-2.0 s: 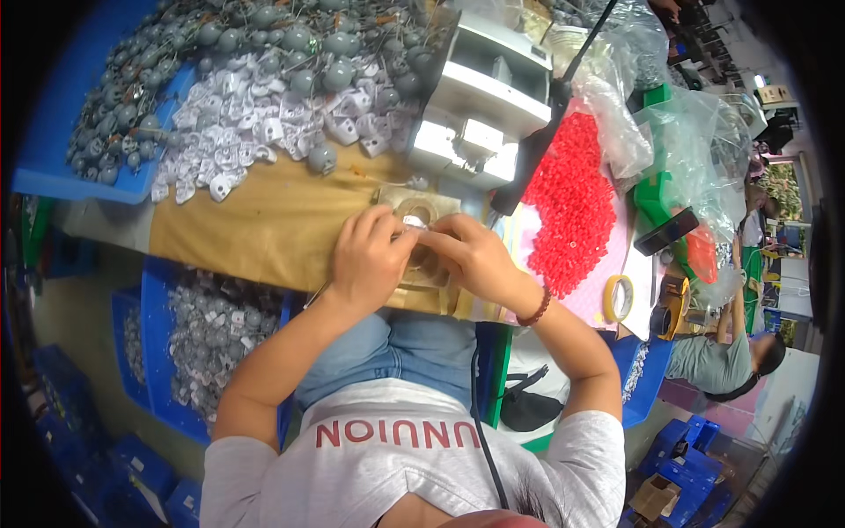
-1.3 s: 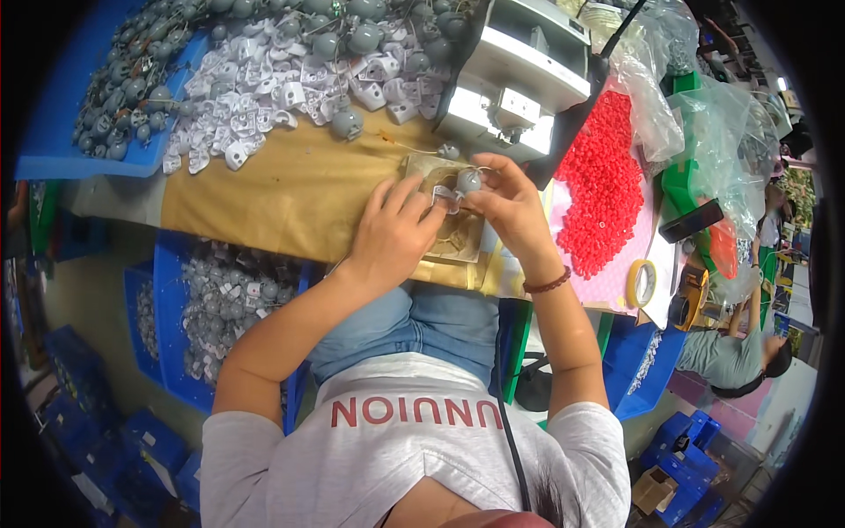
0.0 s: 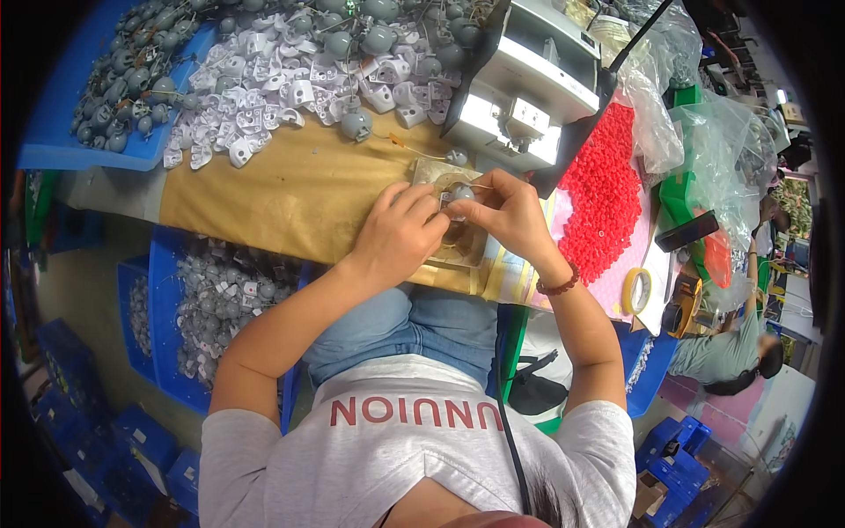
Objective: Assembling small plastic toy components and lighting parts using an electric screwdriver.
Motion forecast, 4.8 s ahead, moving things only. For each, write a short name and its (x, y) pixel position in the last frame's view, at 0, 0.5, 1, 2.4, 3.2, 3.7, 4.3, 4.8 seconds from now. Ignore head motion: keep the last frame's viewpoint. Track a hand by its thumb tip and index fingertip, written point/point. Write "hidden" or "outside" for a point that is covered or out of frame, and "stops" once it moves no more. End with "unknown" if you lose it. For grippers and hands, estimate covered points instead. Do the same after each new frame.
black electric screwdriver: (574, 136) (574, 136) (579, 133) (590, 171) (606, 154) (574, 131) stops
grey plastic ball with wire: (462, 197) (461, 189) (461, 191) hidden (460, 191) (462, 204) (205, 304) hidden
left hand: (435, 229)/(441, 219) (447, 219)/(454, 192) (449, 216)/(460, 191) (446, 215)/(452, 193) (452, 210)/(456, 182) (448, 222)/(454, 198) (202, 314)/(200, 292) (211, 208)/(201, 193)
right hand: (452, 207)/(474, 199) (448, 203)/(471, 167) (570, 131)/(588, 120) (489, 178)/(523, 132) (597, 146)/(601, 145) (475, 168)/(468, 162) (584, 179)/(577, 168) (585, 192)/(585, 179)

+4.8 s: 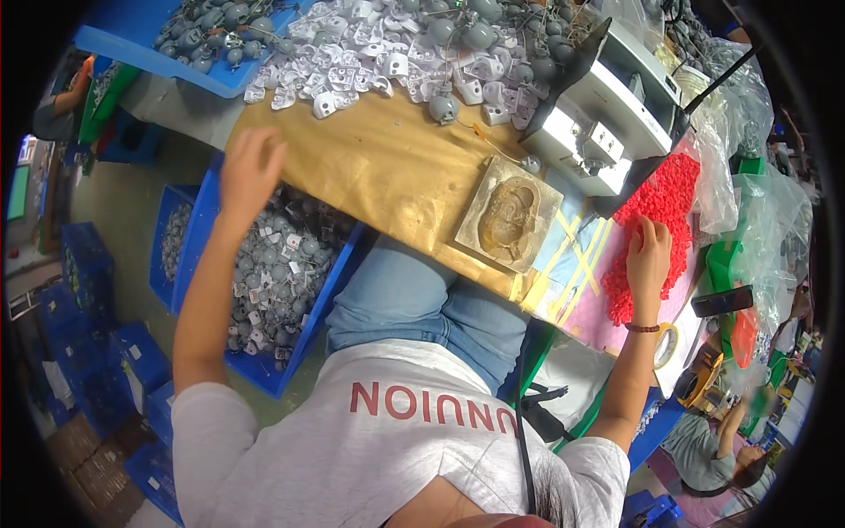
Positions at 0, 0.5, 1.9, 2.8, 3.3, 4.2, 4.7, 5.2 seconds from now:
black electric screwdriver: (643, 169) (643, 169) (643, 169) (643, 169) (643, 169) (643, 169) (643, 169) (669, 177)
grey plastic ball with wire: (444, 108) (444, 108) hidden (483, 238) (502, 226) (535, 207) (529, 201) (527, 197)
white plastic shell piece: hidden (346, 145) (510, 206) (512, 205) (515, 208) (513, 207) (518, 215) (520, 215)
left hand: (279, 151)/(273, 134) (338, 172)/(356, 151) (454, 118)/(459, 109) (482, 249)/(500, 226) (480, 228)/(514, 208) (482, 227)/(508, 213) (505, 216)/(521, 194) (506, 215)/(522, 193)
right hand: (639, 233)/(642, 220) (639, 229)/(641, 220) (514, 226)/(517, 211) (521, 231)/(517, 211) (547, 238)/(543, 213) (529, 221)/(527, 197) (529, 208)/(548, 166) (668, 161)/(686, 156)

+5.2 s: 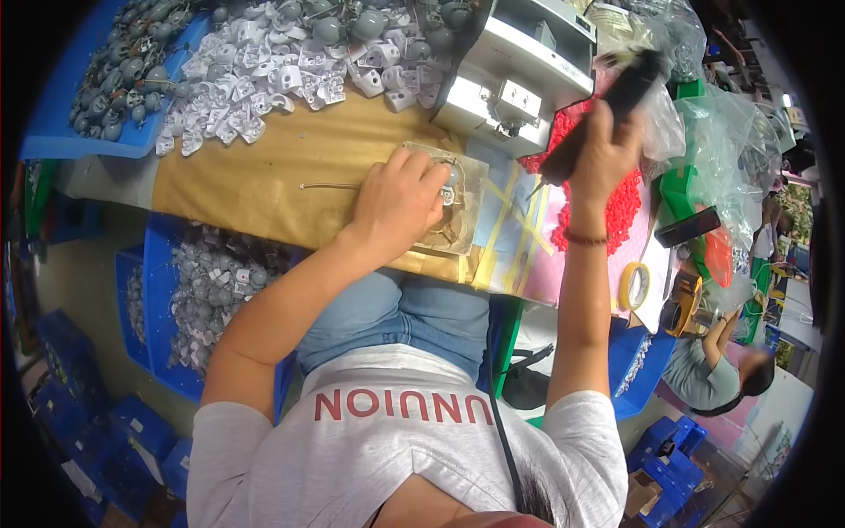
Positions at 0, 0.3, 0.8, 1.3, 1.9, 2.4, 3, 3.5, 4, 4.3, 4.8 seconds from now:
black electric screwdriver: (601, 119) (663, 79) (584, 97) (585, 130) (574, 151) (574, 118) stops
grey plastic ball with wire: (450, 176) (449, 181) (451, 180) hidden hidden (452, 186) (454, 183) (172, 322) hidden hidden hidden
left hand: (434, 199)/(444, 173) (435, 201)/(446, 172) (435, 200)/(443, 172) (436, 200)/(439, 173) (434, 198)/(443, 173) (436, 205)/(445, 178) (435, 207)/(444, 179) (175, 326)/(163, 312) (187, 179)/(182, 161) (344, 111)/(351, 85) (342, 174)/(343, 161)
right hand: (596, 103)/(615, 93) (615, 54)/(646, 35) (503, 99)/(514, 78) (477, 146)/(523, 90) (474, 162)/(487, 145) (517, 171)/(535, 148) (491, 133)/(473, 134) (593, 169)/(582, 163) (589, 176)/(588, 166) (590, 177)/(589, 168) (564, 182)/(562, 167)

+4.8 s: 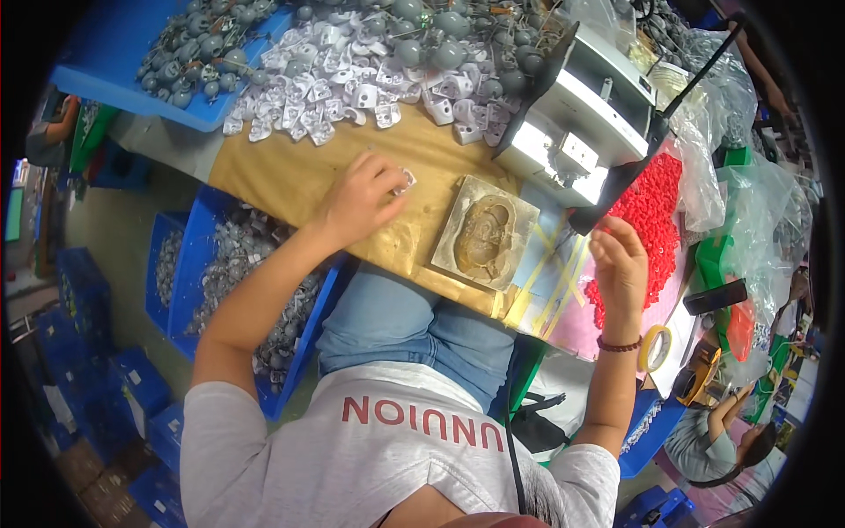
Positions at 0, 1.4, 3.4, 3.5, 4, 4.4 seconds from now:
grey plastic ball with wire: hidden (511, 47) (559, 228) (543, 216) (502, 214) (504, 216)
white plastic shell piece: (404, 181) (494, 229) (493, 227) (492, 227) (492, 235) (498, 233)
left hand: (401, 194)/(404, 182) (483, 69)/(570, 42) (463, 247)/(490, 229) (463, 248)/(489, 230) (474, 241)/(491, 222) (486, 236)/(500, 212)
right hand: (606, 237)/(606, 222) (540, 231)/(564, 206) (545, 235)/(561, 216) (534, 228)/(550, 195) (497, 229)/(518, 193) (616, 175)/(643, 166)

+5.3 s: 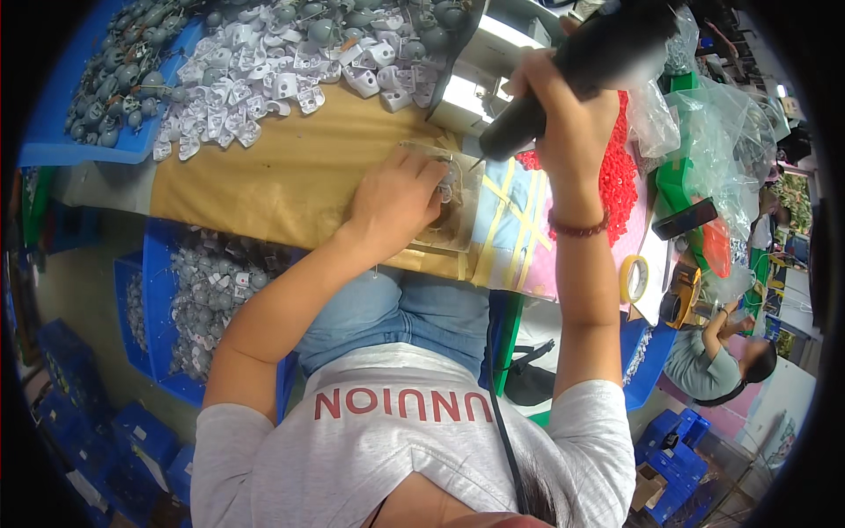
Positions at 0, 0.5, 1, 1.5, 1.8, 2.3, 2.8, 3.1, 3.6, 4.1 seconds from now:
black electric screwdriver: (581, 77) (572, 121) (563, 161) (591, 140) (565, 115) stops
left hand: (433, 198)/(440, 170) (433, 197)/(438, 171) (429, 198)/(439, 174) (432, 196)/(436, 166) (431, 202)/(441, 176) (433, 202)/(441, 177) (433, 202)/(443, 177) (420, 206)/(429, 181) (182, 339)/(171, 329) (267, 111)/(271, 85)
right hand: (521, 59)/(543, 32) (479, 127)/(506, 109) (456, 168)/(471, 147) (576, 122)/(578, 110) (503, 173)/(519, 150) (459, 161)/(457, 159) (482, 126)/(468, 136) (490, 129)/(461, 136) (565, 179)/(565, 169) (565, 175)/(563, 167)

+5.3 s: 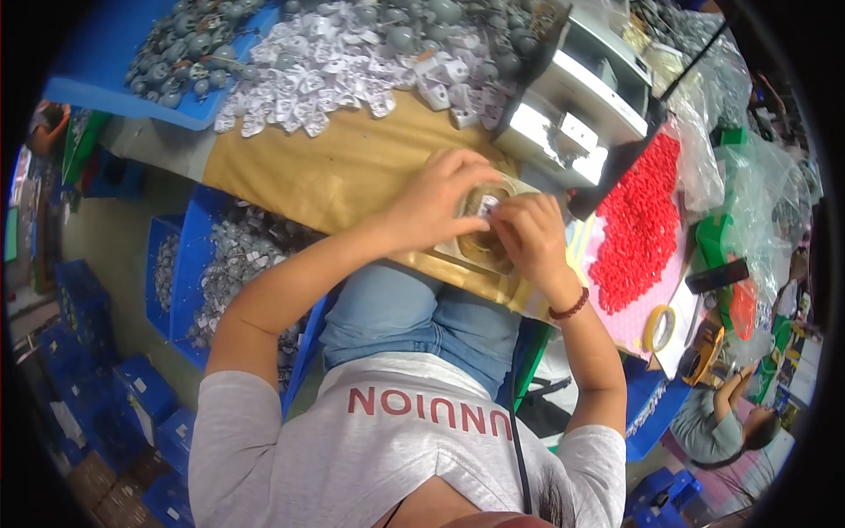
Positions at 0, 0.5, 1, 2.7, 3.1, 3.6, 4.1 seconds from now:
grey plastic ball with wire: hidden hidden (375, 43) (548, 237) (555, 246) (563, 197) (506, 203)
left hand: (475, 206)/(487, 178) (247, 33)/(252, 27) (381, 10)/outside (460, 237)/(492, 211) (461, 236)/(493, 213) (463, 234)/(493, 213) (464, 235)/(486, 216)
right hand: (498, 222)/(500, 212) (501, 229)/(499, 212) (570, 189)/(582, 165) (532, 235)/(530, 207) (542, 242)/(551, 221) (552, 193)/(551, 180) (499, 213)/(513, 210)

